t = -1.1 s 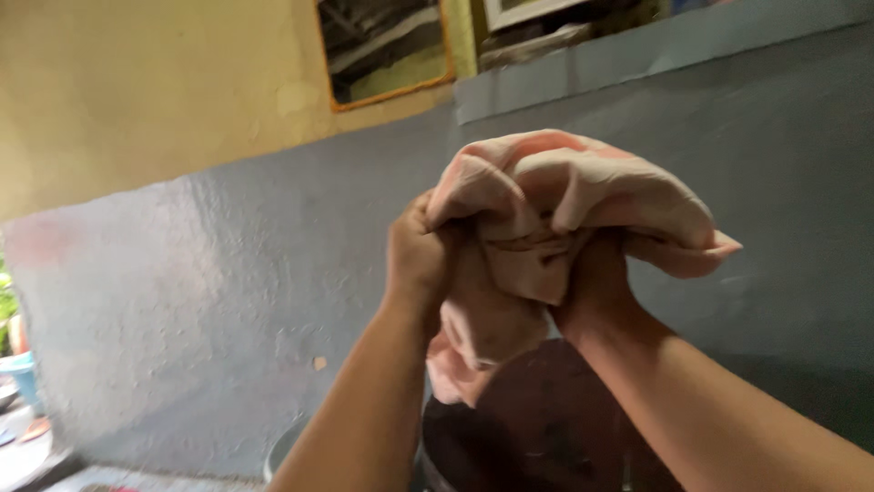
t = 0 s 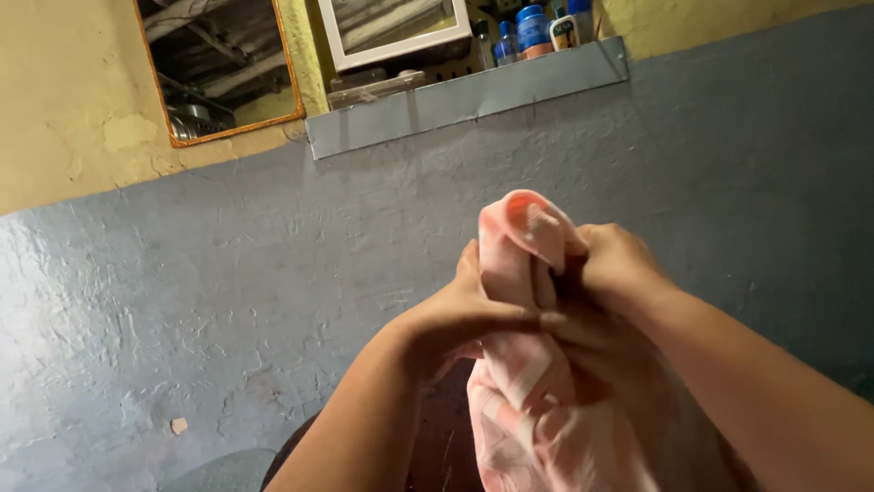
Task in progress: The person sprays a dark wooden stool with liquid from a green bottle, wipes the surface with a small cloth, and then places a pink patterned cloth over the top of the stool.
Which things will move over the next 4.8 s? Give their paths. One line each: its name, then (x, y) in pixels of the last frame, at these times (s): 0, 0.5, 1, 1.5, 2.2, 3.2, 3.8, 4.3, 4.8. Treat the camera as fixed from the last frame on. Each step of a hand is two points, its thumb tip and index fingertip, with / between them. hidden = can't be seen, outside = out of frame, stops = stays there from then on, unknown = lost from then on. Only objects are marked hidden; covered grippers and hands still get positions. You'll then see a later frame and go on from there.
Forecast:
pink patterned cloth: (560, 383) (552, 371) (542, 363) (612, 340) (638, 327) (701, 310) (702, 310) (709, 308) (708, 280)
left hand: (545, 323)/(494, 248) (473, 267)/(477, 246) (532, 302)/(504, 292) (455, 356)/(453, 352) (505, 278)/(521, 292) (509, 314)/(468, 239) (484, 286)/(476, 290) (519, 290)/(538, 298) (562, 270)/(568, 278)
right hand: (556, 262)/(546, 262) (531, 244)/(535, 265) (579, 232)/(564, 222) (705, 148)/(702, 141) (754, 196)/(715, 214) (818, 167)/(815, 108) (788, 150)/(808, 87) (764, 171)/(803, 78) (731, 168)/(779, 79)

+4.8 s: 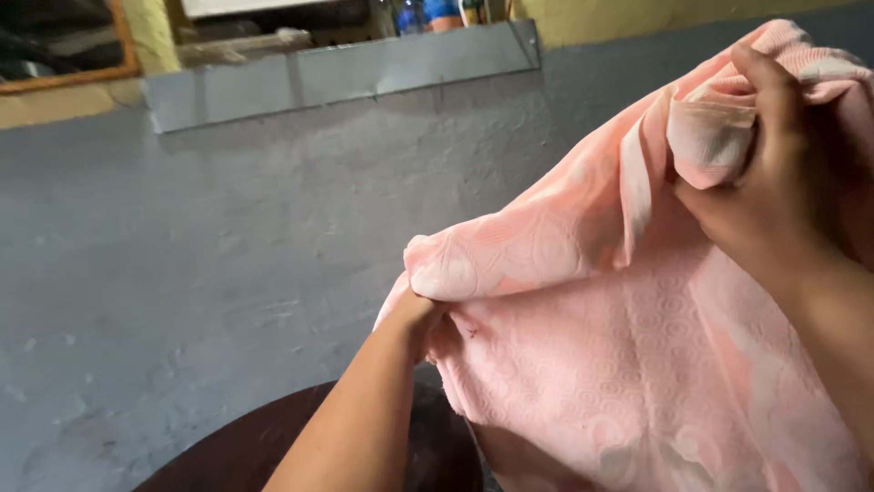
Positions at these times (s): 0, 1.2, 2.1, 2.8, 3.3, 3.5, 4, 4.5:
pink patterned cloth: (635, 294) (249, 334) (311, 445) outside outside outside outside outside
left hand: (472, 275)/(477, 282) (28, 380)/outside outside outside outside outside outside/(206, 462) outside
right hand: (672, 164)/(745, 53) (434, 244)/(420, 230) (543, 335)/(534, 343) outside/(414, 438) (411, 468)/(416, 423) (426, 460)/(430, 419) (456, 397)/(449, 377) (434, 473)/(449, 414)

